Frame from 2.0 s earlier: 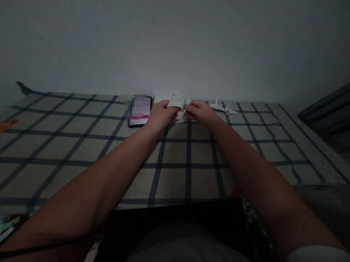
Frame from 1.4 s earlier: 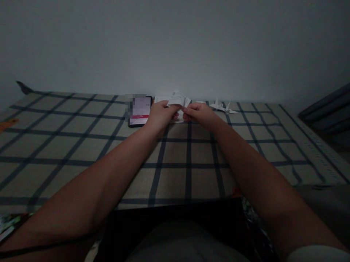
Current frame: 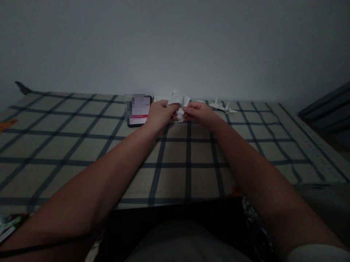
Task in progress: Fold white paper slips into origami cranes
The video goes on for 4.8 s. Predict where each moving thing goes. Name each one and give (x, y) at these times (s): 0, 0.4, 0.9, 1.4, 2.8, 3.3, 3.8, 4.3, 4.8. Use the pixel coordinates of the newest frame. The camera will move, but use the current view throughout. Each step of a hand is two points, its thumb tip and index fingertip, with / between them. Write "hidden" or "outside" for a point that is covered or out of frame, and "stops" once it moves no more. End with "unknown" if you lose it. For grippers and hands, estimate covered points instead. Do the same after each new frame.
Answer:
partly folded white paper slip: (179, 102) (179, 102) (179, 102) (178, 101) (177, 104) (179, 109) (183, 114) stops
left hand: (179, 105)/(177, 110) (180, 107)/(179, 110) (181, 106)/(180, 109) (182, 106)/(179, 108) (179, 104)/(177, 109) (184, 108)/(178, 109) (188, 113)/(185, 116) (182, 104)/(180, 105) (181, 105)/(180, 107)
right hand: (180, 109)/(184, 114) (179, 109)/(184, 114) (179, 109)/(183, 115) (180, 110)/(184, 115) (179, 113)/(184, 121) (181, 108)/(187, 112) (182, 108)/(182, 107) (182, 108)/(186, 109) (182, 105)/(183, 107)

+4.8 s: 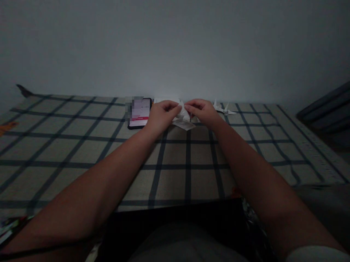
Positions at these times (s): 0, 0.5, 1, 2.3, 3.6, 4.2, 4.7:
partly folded white paper slip: (184, 118) (185, 120) (184, 122) (179, 121) (181, 113) (182, 109) (181, 109)
left hand: (181, 107)/(180, 109) (183, 108)/(182, 107) (185, 106)/(183, 107) (182, 99)/(179, 107) (183, 104)/(179, 108) stops

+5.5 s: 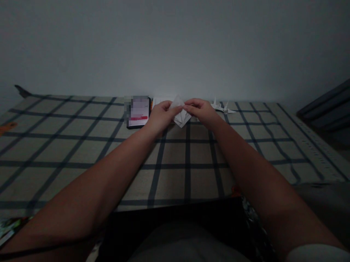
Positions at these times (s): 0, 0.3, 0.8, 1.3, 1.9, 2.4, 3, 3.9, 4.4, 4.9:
partly folded white paper slip: (180, 112) (182, 117) (183, 119) (180, 112) (179, 109) (180, 109) (183, 104) (186, 113) stops
left hand: (184, 108)/(180, 111) (186, 113)/(182, 115) (187, 116)/(182, 119) (181, 105)/(178, 109) (182, 102)/(176, 105) (176, 96)/(178, 102) (185, 107)/(181, 102) (183, 109)/(180, 114) (180, 105)/(180, 106) (177, 104)/(179, 108)

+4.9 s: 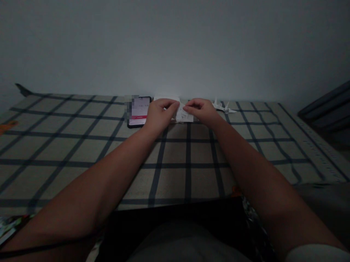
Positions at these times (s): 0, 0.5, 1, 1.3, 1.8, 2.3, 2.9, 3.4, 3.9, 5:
partly folded white paper slip: (184, 114) (183, 110) (185, 111) (185, 111) (178, 101) (179, 108) (183, 111) stops
left hand: (178, 103)/(180, 108) (182, 104)/(180, 110) (182, 106)/(182, 108) (181, 105)/(181, 108) (176, 99)/(175, 103) (180, 103)/(178, 107) (183, 108)/(182, 112) stops
right hand: (183, 109)/(185, 109) (183, 103)/(189, 103) (178, 105)/(185, 114) (180, 110)/(186, 116) (187, 89)/(191, 104) (182, 103)/(185, 104) (182, 112)/(182, 113) (182, 114)/(184, 114) (182, 114)/(187, 115) (183, 115)/(185, 118)

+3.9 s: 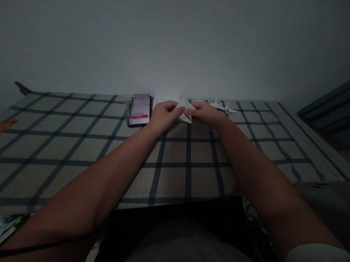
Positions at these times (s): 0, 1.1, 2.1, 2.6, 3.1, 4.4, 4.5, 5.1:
left hand: (185, 108)/(183, 112) (184, 108)/(182, 112) (184, 109)/(183, 112) (187, 109)/(184, 113) (186, 108)/(184, 112) (185, 100)/(181, 107) (184, 103)/(180, 108) (183, 108)/(181, 112)

